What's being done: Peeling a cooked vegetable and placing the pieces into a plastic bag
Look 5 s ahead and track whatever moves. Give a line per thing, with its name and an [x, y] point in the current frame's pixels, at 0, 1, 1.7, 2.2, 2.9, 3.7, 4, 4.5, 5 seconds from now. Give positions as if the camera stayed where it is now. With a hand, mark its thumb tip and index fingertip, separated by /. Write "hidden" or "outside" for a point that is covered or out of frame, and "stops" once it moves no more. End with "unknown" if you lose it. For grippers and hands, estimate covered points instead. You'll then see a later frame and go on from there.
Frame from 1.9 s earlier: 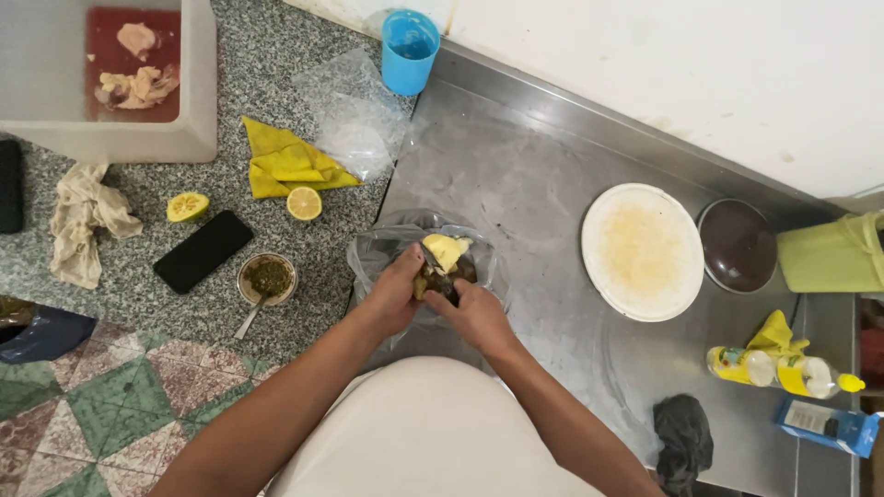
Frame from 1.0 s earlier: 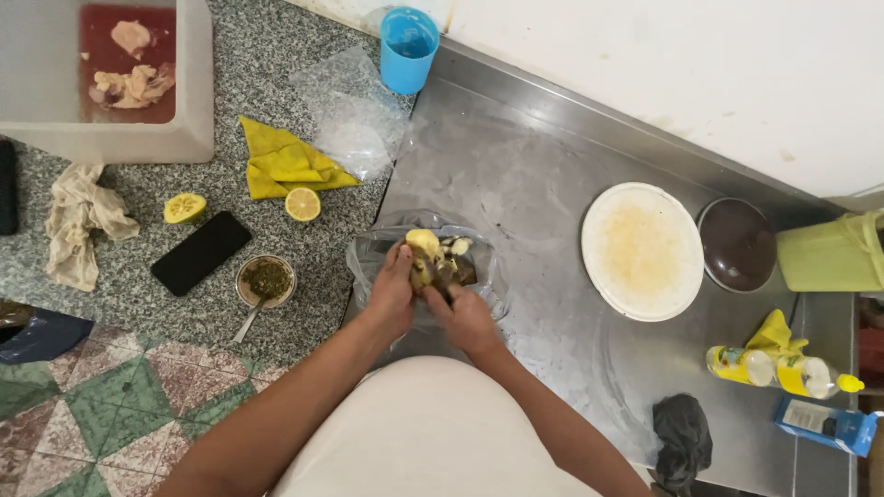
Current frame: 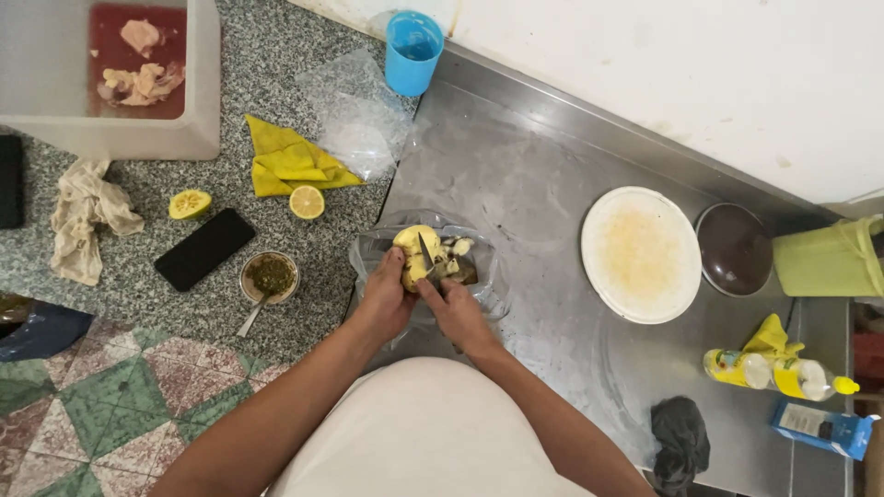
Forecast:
brown potato with yellow flesh: [416, 257] [422, 253] [430, 259] [400, 258] [393, 274] [400, 281] [413, 283] [434, 308] [439, 351]
kitchen knife: [431, 268] hidden [426, 269] [457, 279] hidden hidden [516, 306] [548, 320] [576, 331]
grey plastic bag with peels: [428, 276] [428, 276] [428, 276] [428, 276] [428, 276] [428, 276] [428, 276] [439, 284] [455, 288]
left hand: [396, 249]/[409, 244] [413, 256]/[409, 226] [415, 258]/[413, 233] [395, 260]/[395, 243] [389, 289]/[382, 258] [411, 311]/[389, 255] [420, 308]/[398, 258] [451, 332]/[409, 288] [454, 371]/[421, 328]
right hand: [417, 276]/[436, 306] [419, 288]/[445, 281] [418, 281]/[438, 301] [472, 254]/[449, 292] [458, 275]/[473, 289] [487, 307]/[497, 297] [515, 337]/[526, 315] [502, 301]/[510, 286] [588, 366]/[594, 335]

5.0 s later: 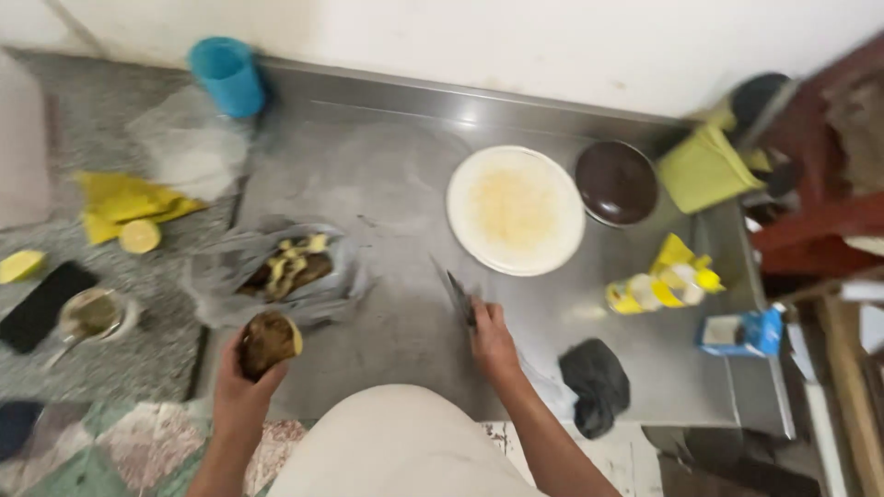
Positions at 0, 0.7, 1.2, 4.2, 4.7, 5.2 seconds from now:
brown potato with yellow flesh: [268, 344] [367, 309] [342, 300] [352, 335] stops
kitchen knife: [460, 298] [512, 344] stops
dark grey cloth: [595, 385] [589, 385] [588, 385] hidden [605, 341] [605, 341]
left hand: [282, 360]/[248, 326] [372, 333]/[353, 286] [354, 319]/[331, 280] unknown
right hand: [474, 330]/[473, 296] [602, 383]/[613, 352] [599, 354]/[600, 346] unknown

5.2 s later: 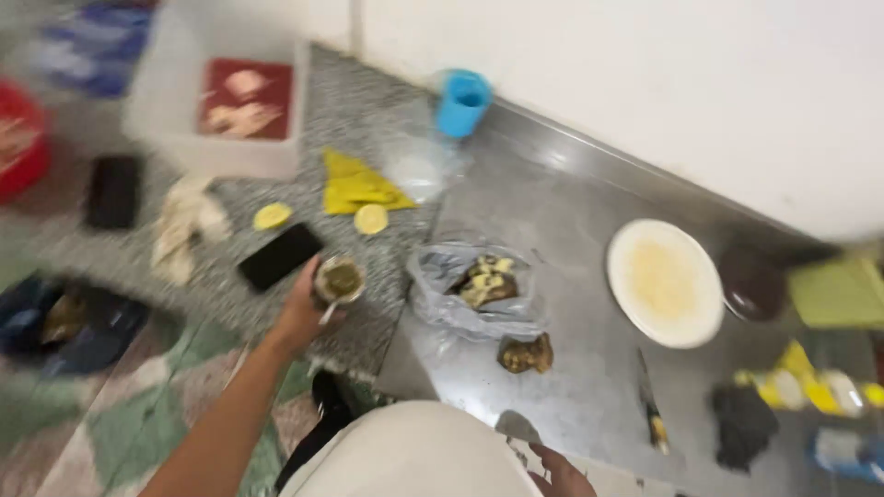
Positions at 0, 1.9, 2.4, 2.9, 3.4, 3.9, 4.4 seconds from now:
grey plastic bag with peels: [475, 289] [475, 289] [475, 289] [475, 289] [475, 289] [477, 277] [500, 280]
mate cup with metal straw: [338, 282] [114, 311] [263, 279] [290, 289] [300, 287] stops
left hand: [347, 314]/[321, 257] [104, 375]/[233, 274] [272, 320]/[268, 250] [297, 318]/[292, 272] [292, 247]/[301, 224] [448, 252]/[447, 231] [469, 265]/[479, 234]

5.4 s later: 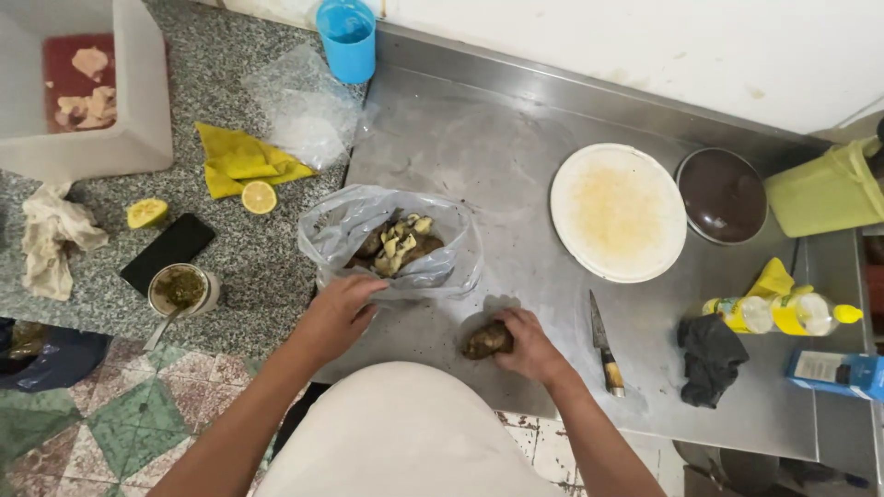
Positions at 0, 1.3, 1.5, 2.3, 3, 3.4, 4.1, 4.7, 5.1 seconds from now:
brown potato with yellow flesh: [488, 340] [377, 256] [383, 256] [388, 258] [391, 258] [392, 251] stops
kitchen knife: [604, 345] [608, 317] [551, 287] [416, 224] [422, 228] [422, 229] [421, 233] [418, 229] [413, 235]
left hand: [374, 308]/[388, 283] [366, 246]/[379, 241] [365, 244]/[377, 244] [377, 236]/[389, 236] [380, 229]/[397, 237] [381, 227]/[394, 232] [388, 227]/[398, 230] [385, 229]/[396, 234] [377, 223]/[389, 232]
right hand: [497, 360]/[494, 316] [588, 344]/[594, 329] [562, 285]/[539, 287] [405, 246]/[418, 227] [412, 253]/[430, 229] [416, 254]/[438, 240] [420, 250]/[439, 255] [419, 249]/[439, 259] [408, 261]/[434, 264]

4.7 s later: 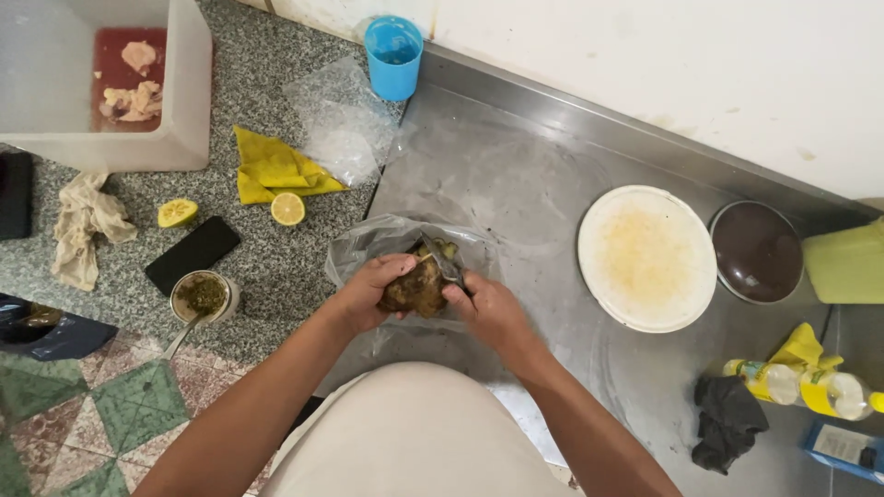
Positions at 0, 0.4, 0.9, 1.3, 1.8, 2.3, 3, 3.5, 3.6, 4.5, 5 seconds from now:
brown potato with yellow flesh: [416, 286] [414, 281] [410, 277] [409, 281] [404, 287] [391, 281] [390, 278] [405, 288] [407, 286] [411, 278] [409, 299]
kitchen knife: [446, 266] [440, 271] [428, 265] [426, 264] [428, 272] [418, 271] [435, 284] [429, 257] [428, 259] [427, 269] [425, 274]
left hand: [413, 261]/[422, 265] [405, 253]/[415, 261] [405, 246]/[411, 257] [400, 250]/[408, 261] [392, 257]/[410, 273] [376, 260]/[372, 255] [366, 266]/[370, 255] [409, 293]/[406, 258] [411, 295]/[409, 258] [424, 288]/[411, 256] [412, 260]/[430, 282]
right hand: [446, 288]/[463, 297] [432, 298]/[457, 300] [426, 293]/[452, 292] [422, 296]/[448, 275] [428, 291]/[447, 278] [416, 287]/[429, 289] [433, 272]/[432, 288] [420, 285]/[452, 283] [421, 286]/[452, 287] [429, 285]/[456, 299] [432, 281]/[454, 297]

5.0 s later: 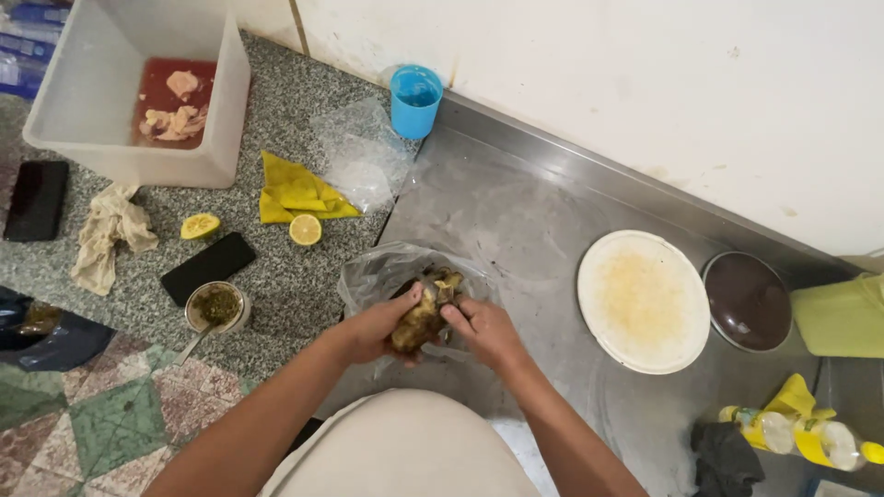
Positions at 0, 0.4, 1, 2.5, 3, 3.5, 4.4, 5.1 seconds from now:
brown potato with yellow flesh: [418, 322] [421, 315] [423, 303] [415, 294] [409, 294] [397, 294] [389, 309] [401, 319]
kitchen knife: [435, 298] [440, 297] [434, 298] [421, 299] [412, 305] [409, 315] [437, 300] [431, 295]
left hand: [426, 283]/[438, 307] [422, 284]/[438, 305] [411, 282]/[426, 303] [399, 273]/[423, 291] [393, 269]/[415, 283] [375, 274]/[400, 287] [374, 277]/[397, 298] [403, 288]/[417, 308]
right hand: [442, 305]/[461, 323] [440, 308]/[463, 327] [429, 319]/[456, 326] [408, 333]/[440, 298] [406, 333]/[435, 324] [404, 335]/[423, 336] [455, 294]/[440, 342] [411, 329]/[443, 305]

